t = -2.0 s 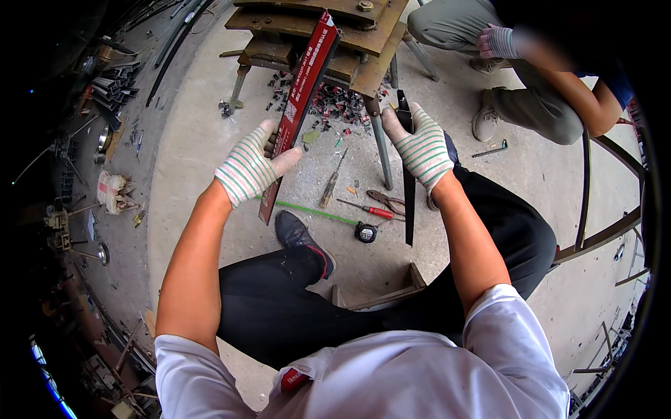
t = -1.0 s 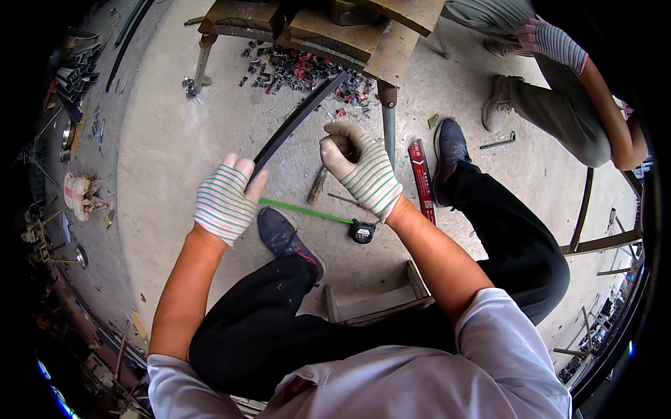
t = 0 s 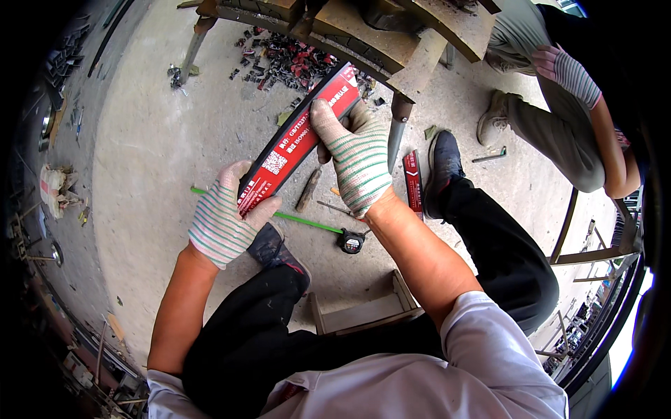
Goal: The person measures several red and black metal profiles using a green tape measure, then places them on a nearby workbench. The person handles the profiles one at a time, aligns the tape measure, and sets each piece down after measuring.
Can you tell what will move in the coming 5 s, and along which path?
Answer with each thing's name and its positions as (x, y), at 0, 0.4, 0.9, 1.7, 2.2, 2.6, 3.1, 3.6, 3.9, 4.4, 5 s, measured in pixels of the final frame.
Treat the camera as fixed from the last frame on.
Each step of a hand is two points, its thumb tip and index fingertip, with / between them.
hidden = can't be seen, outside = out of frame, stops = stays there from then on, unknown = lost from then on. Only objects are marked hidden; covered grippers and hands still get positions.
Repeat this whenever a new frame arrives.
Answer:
long curved red and black metal profile: (270, 168) (259, 161) (258, 164) (280, 179) (288, 182) (288, 182) (285, 180) (288, 182) (275, 176) (271, 168) (269, 165)
left hand: (272, 200)/(246, 165) (264, 200)/(247, 161) (271, 197)/(254, 168) (297, 202)/(289, 176) (304, 204)/(299, 183) (307, 203)/(303, 186) (301, 201)/(299, 181) (309, 201)/(298, 174) (294, 196)/(286, 164) (288, 186)/(284, 161) (285, 186)/(282, 171)
right hand: (315, 103)/(319, 115) (312, 88)/(323, 111) (311, 80)/(320, 96) (302, 103)/(297, 117) (311, 99)/(299, 112) (312, 100)/(301, 117) (310, 100)/(298, 114) (313, 98)/(295, 115) (302, 94)/(287, 110) (301, 89)/(299, 108) (300, 86)/(299, 104)

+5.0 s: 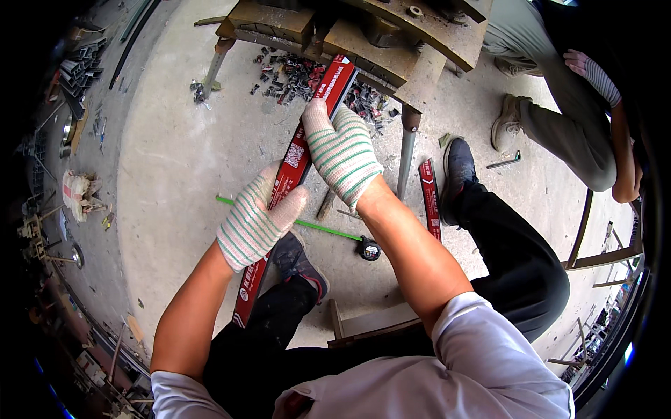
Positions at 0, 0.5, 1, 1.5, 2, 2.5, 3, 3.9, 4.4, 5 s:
long curved red and black metal profile: (288, 174) (290, 170) (289, 171) (288, 163) (284, 170) (281, 188) (279, 187) (272, 214) (272, 165) (278, 168)
green tape measure with black case: (368, 249) (368, 249) (368, 249) (368, 249) (368, 249) (364, 246) (362, 246) (362, 304) (350, 308) (351, 295)
left hand: (303, 193)/(301, 180) (308, 184)/(305, 176) (309, 179)/(305, 172) (310, 159)/(308, 147) (315, 154)/(314, 154) (260, 238)/(262, 232) (215, 288)/(217, 276) (233, 310)/(222, 287) (224, 259)/(227, 260) (249, 268)/(249, 272)
right hand: (314, 102)/(314, 118) (317, 95)/(316, 117) (319, 90)/(317, 114) (326, 72)/(321, 101) (343, 101)/(327, 125) (365, 253)/(372, 237) (360, 237)/(358, 234) (364, 277)/(365, 274) (354, 279)/(354, 277) (354, 276)/(355, 272)

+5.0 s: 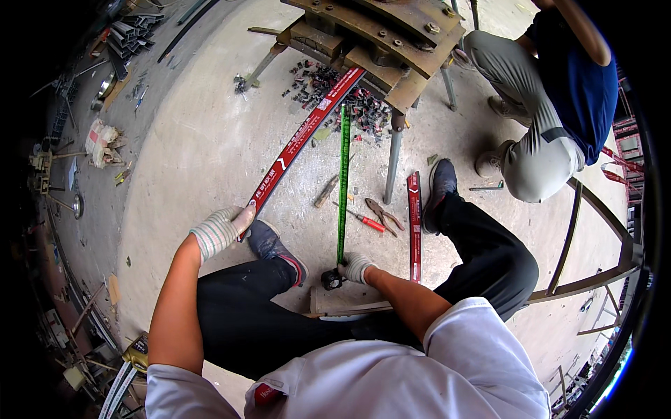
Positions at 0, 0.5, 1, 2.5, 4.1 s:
long curved red and black metal profile: (298, 141) (298, 138) (302, 131) (295, 140) (307, 130)
green tape measure with black case: (332, 279) (359, 266) (368, 248) stops
left hand: (255, 209)/(250, 223) (264, 221)/(249, 221) (274, 200)/(261, 199) (316, 121)/(301, 119) (364, 77)/(346, 87)
right hand: (337, 268)/(340, 266) (359, 268)/(360, 263) (335, 203)/(339, 204) (354, 111)/(355, 126) (407, 206)/(413, 190)

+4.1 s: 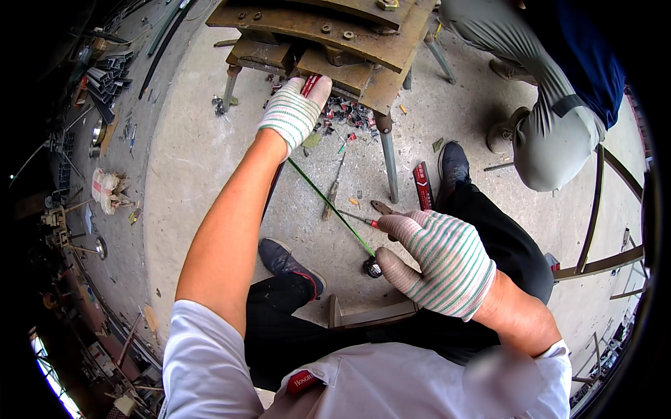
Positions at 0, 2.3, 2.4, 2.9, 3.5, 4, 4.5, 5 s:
left hand: (328, 80)/(314, 94) (329, 80)/(311, 90) (330, 80)/(311, 90) (330, 81)/(303, 86) (330, 80)/(305, 87) stops
right hand: (387, 253)/(394, 228) (377, 261)/(385, 235) (377, 261)/(385, 235) (376, 260)/(383, 234) (377, 262)/(384, 235) (376, 263)/(383, 236) (376, 264)/(385, 241) (376, 264)/(386, 241)

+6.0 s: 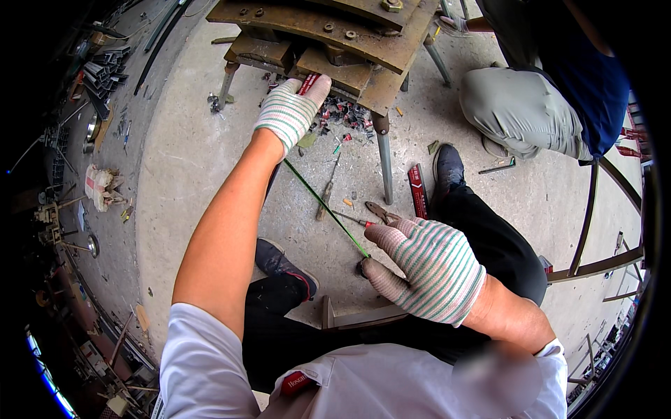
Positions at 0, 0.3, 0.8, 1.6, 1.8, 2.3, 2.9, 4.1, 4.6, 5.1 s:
right hand: (375, 264)/(384, 243) (374, 265)/(385, 243) (374, 266)/(385, 244) (374, 265)/(384, 243) (374, 266)/(383, 243) (374, 264)/(383, 242) (372, 264)/(380, 238) (374, 264)/(375, 231) stops

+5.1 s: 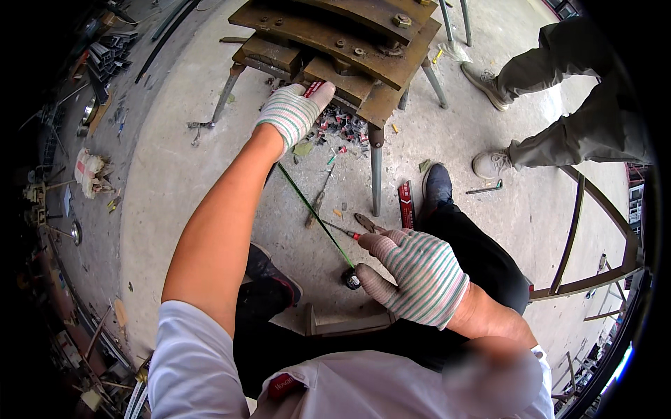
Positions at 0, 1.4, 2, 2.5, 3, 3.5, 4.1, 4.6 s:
long curved red and black metal profile: (277, 159) (288, 147) (286, 137) (268, 159) (250, 164) (206, 198) (168, 219) (181, 218)
left hand: (335, 87)/(307, 95) (335, 89)/(315, 100) (335, 85)/(315, 103) (324, 108)/(299, 109) (283, 149)/(262, 148) (241, 200)/(212, 184) (106, 192)/(126, 166) (113, 169)/(127, 171)
right hand: (369, 271)/(372, 239) (368, 267)/(374, 240) (368, 261)/(370, 241) (377, 256)/(386, 239) (374, 250)/(388, 238) (362, 249)/(370, 240) (344, 281)/(359, 263) (346, 279)/(357, 266)

